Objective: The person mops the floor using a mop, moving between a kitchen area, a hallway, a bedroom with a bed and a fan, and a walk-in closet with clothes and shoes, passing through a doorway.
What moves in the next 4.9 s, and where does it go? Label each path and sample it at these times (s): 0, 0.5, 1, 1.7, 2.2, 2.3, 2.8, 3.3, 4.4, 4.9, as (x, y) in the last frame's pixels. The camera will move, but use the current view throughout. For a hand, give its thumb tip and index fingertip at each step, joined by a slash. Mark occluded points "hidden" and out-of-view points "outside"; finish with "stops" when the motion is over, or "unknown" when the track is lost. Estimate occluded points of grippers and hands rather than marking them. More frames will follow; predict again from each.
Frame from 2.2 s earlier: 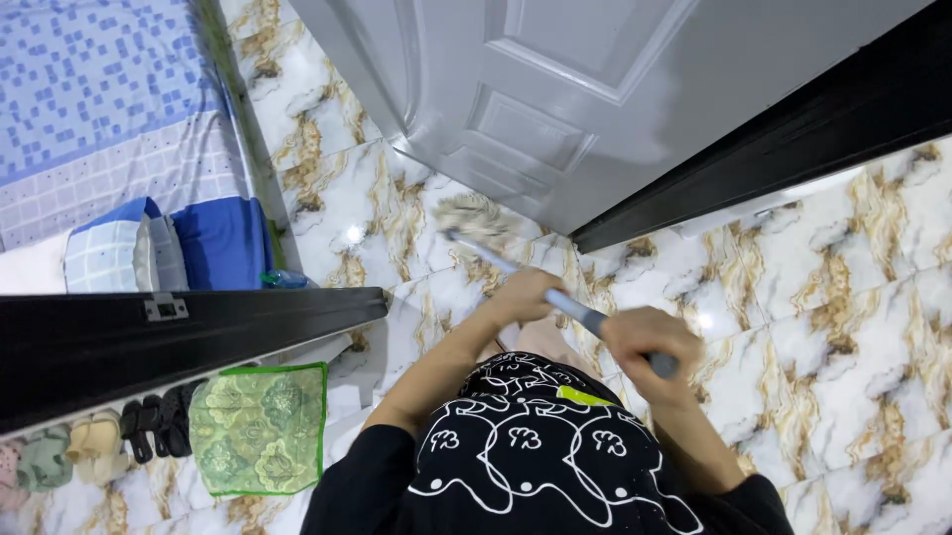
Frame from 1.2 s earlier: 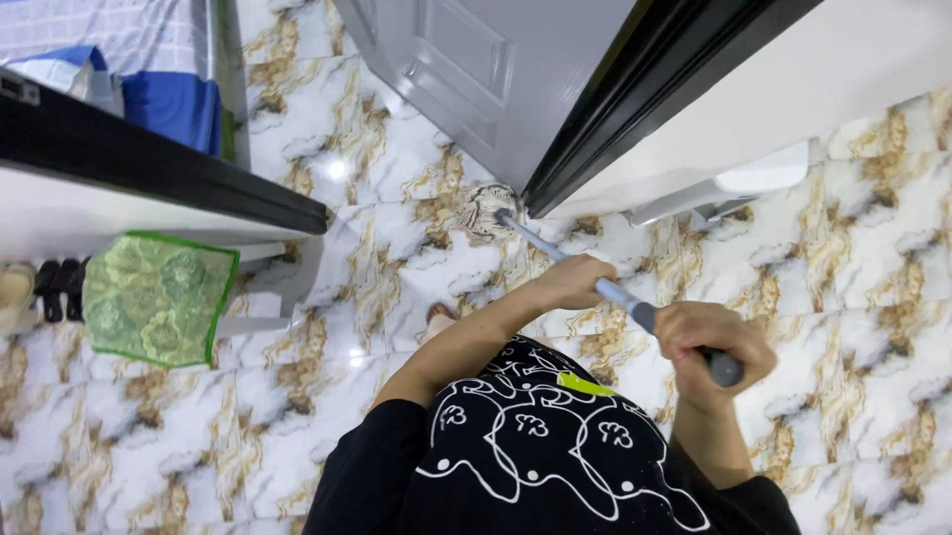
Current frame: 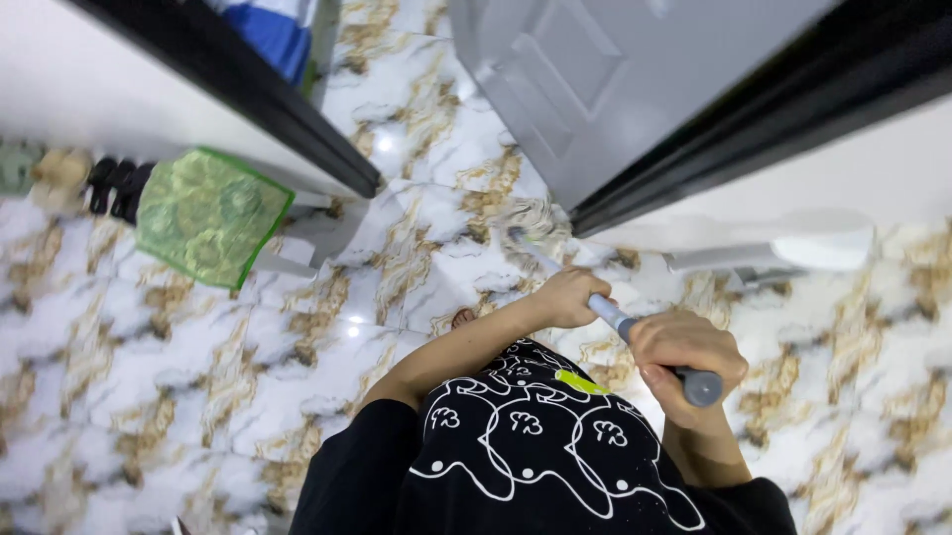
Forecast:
string mop with blue-gray handle: (555, 267) (358, 272) (363, 267) (352, 251) (338, 259) (341, 251) (318, 243) (297, 335) outside outside
left hand: (611, 307)/(596, 308) (433, 277)/(434, 278) (448, 243)/(441, 253) (422, 253)/(406, 246) (402, 257)/(385, 249) (418, 257)/(400, 248) (375, 245)/(367, 233) (374, 284)/(376, 280) (77, 312)/(56, 302) outside
right hand: (641, 363)/(645, 364) (441, 305)/(444, 306) (424, 292)/(433, 289) (431, 287)/(429, 280) (405, 293)/(402, 286) (421, 287)/(419, 279) (392, 280)/(392, 271) (323, 318)/(335, 297) (3, 351)/outside outside

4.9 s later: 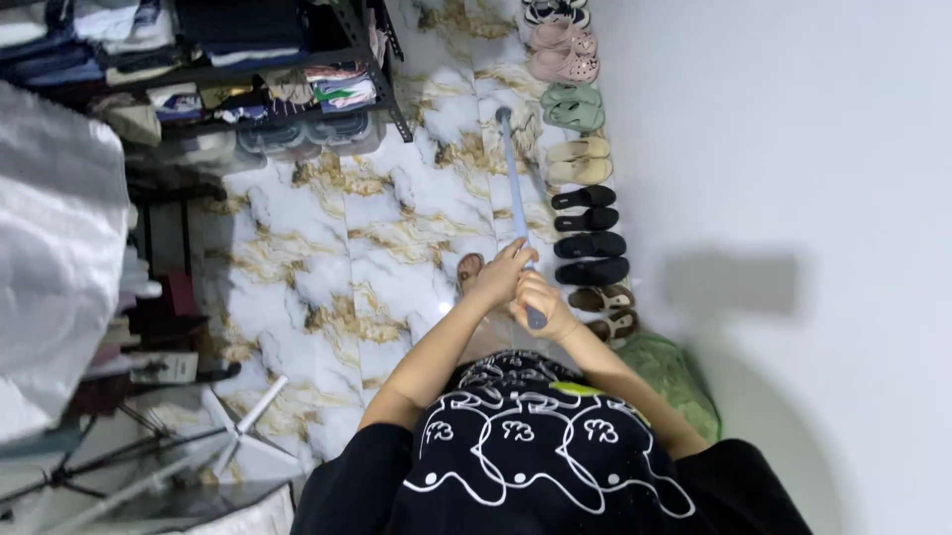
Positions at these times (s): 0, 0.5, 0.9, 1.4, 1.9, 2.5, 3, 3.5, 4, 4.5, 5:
string mop with blue-gray handle: (519, 220) (504, 42) outside outside outside outside outside outside outside outside outside
left hand: (525, 277)/(533, 260) (512, 119)/(520, 105) (530, 1)/outside outside outside outside outside outside outside outside outside
right hand: (513, 306)/(523, 308) (497, 108)/(506, 106) outside outside outside outside outside outside outside outside outside

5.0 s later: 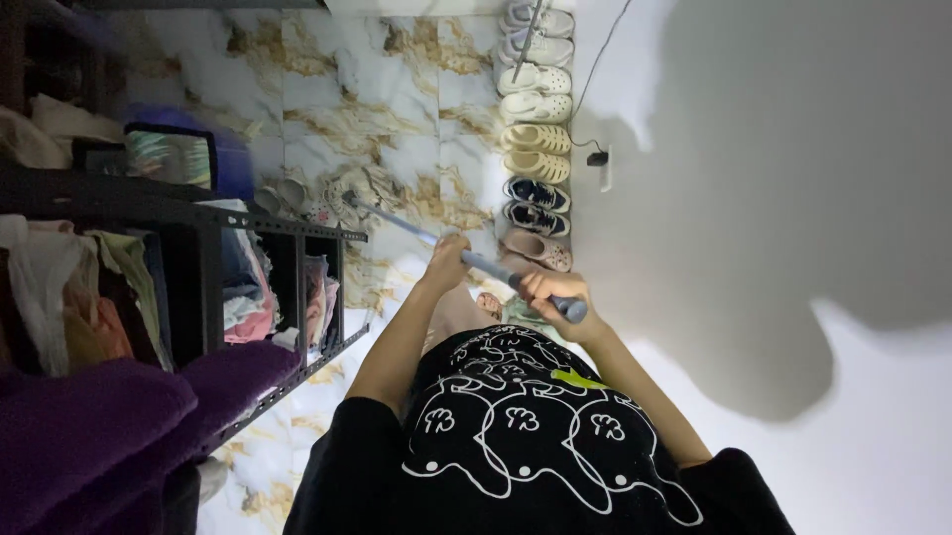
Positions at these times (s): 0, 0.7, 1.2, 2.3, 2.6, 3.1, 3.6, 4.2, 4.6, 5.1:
string mop with blue-gray handle: (430, 239) (479, 309) (478, 367) (515, 487) outside outside outside outside outside outside
left hand: (476, 255)/(471, 250) (526, 320)/(531, 306) (528, 373)/(531, 362) (562, 471)/(562, 463) (560, 513)/(545, 502) (548, 499)/(542, 492) outside outside outside outside
right hand: (532, 301)/(544, 306) (583, 403)/(598, 410) (565, 510)/(571, 519) outside outside outside outside outside outside outside

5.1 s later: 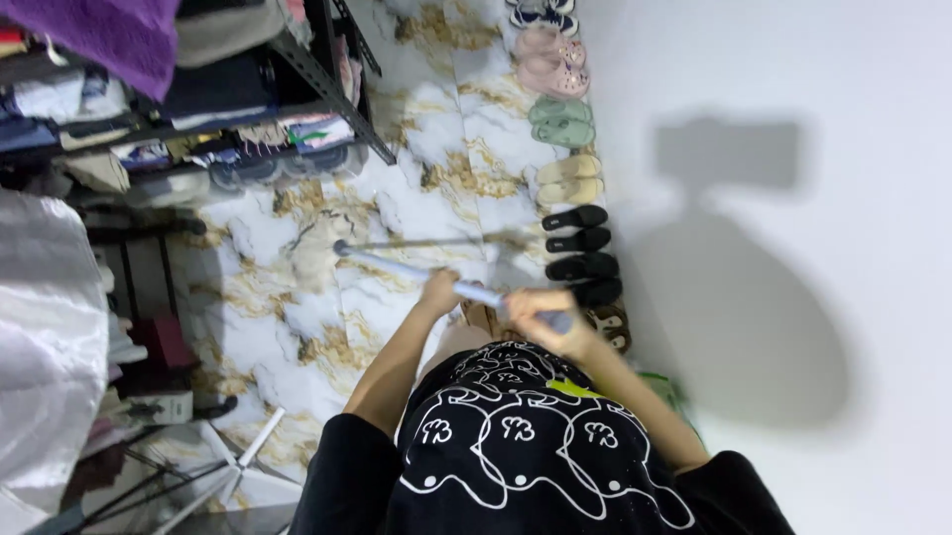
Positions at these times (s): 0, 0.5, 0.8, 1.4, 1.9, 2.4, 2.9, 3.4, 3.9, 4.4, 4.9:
string mop with blue-gray handle: (421, 275) (554, 305) (484, 304) (342, 276) (244, 267) (270, 193) (189, 216) (143, 214) (161, 254) (150, 278) (133, 323)
left hand: (469, 287)/(460, 287) (596, 319)/(582, 319) (530, 315)/(536, 312) (411, 283)/(414, 278) (333, 272)/(332, 263) (368, 199)/(381, 188) (273, 214)/(267, 210) (254, 193)/(254, 193) (248, 238)/(240, 231) (240, 253)/(238, 249) (230, 268)/(230, 278)
right hand: (518, 320)/(527, 328) (631, 440)/(660, 443) (571, 411)/(592, 414) (383, 349)/(405, 349) (273, 317)/(282, 316) (227, 228)/(238, 221) (226, 214)/(224, 203) (155, 190)/(156, 175) (194, 256)/(191, 244) (171, 269)/(164, 256) (124, 288)/(137, 267)

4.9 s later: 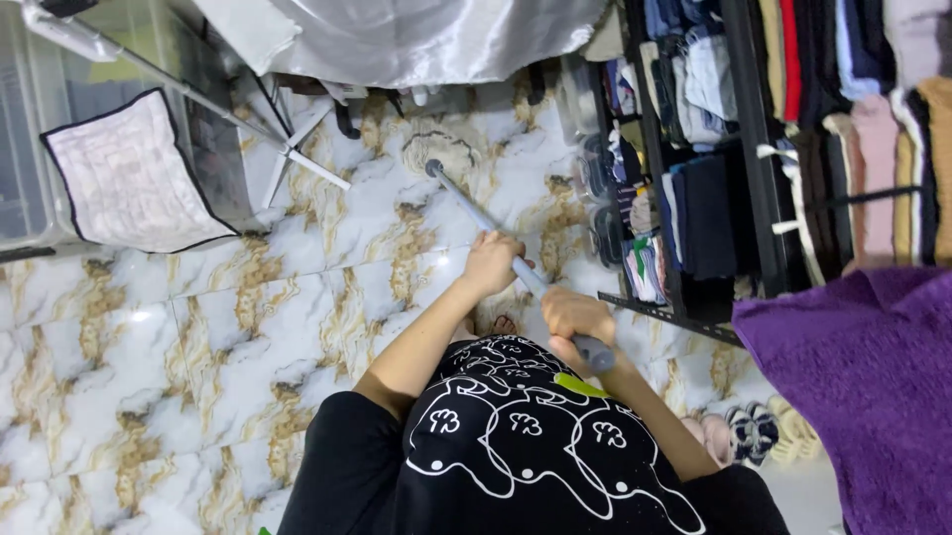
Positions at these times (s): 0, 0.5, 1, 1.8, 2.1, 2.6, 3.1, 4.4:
string mop with blue-gray handle: (486, 224) (445, 212) (408, 195) (552, 211) (455, 221) (399, 218) (374, 206) (525, 218)
left hand: (529, 267)/(517, 260) (482, 252)/(481, 242) (443, 230)/(439, 217) (591, 263)/(579, 259) (516, 247)/(505, 247) (464, 225)/(455, 229) (436, 220)/(426, 222) (564, 248)/(561, 232)
right hand: (552, 340)/(571, 343) (492, 322)/(507, 318) (441, 295)/(454, 295) (589, 337)/(611, 335) (556, 313)/(575, 308) (483, 286)/(494, 281) (439, 293)/(453, 282) (627, 310)/(641, 316)

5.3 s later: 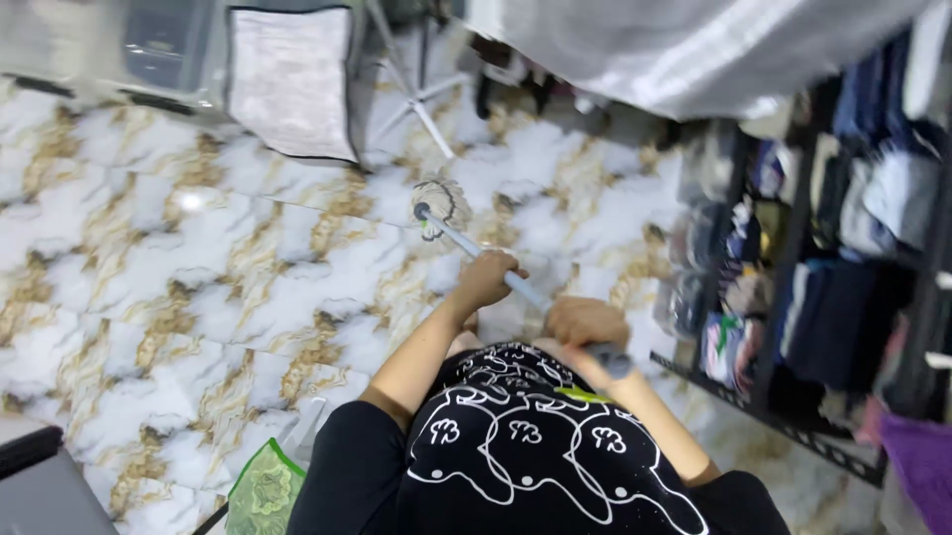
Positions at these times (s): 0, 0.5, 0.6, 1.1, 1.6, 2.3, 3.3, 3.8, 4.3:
string mop with blue-gray handle: (470, 248) (405, 228) (407, 234) (434, 260) (655, 405) (532, 376) (569, 453) outside (487, 430)
left hand: (524, 276)/(511, 277) (461, 259)/(454, 256) (461, 263)/(454, 260) (483, 293)/(470, 288) (659, 444)/(657, 432) (546, 407)/(550, 399) (525, 454)/(523, 442) outside (465, 420)/(473, 420)
right hand: (549, 344)/(573, 350) (431, 343)/(445, 345) (428, 353)/(445, 354) (479, 390)/(493, 390) outside outside outside outside outside

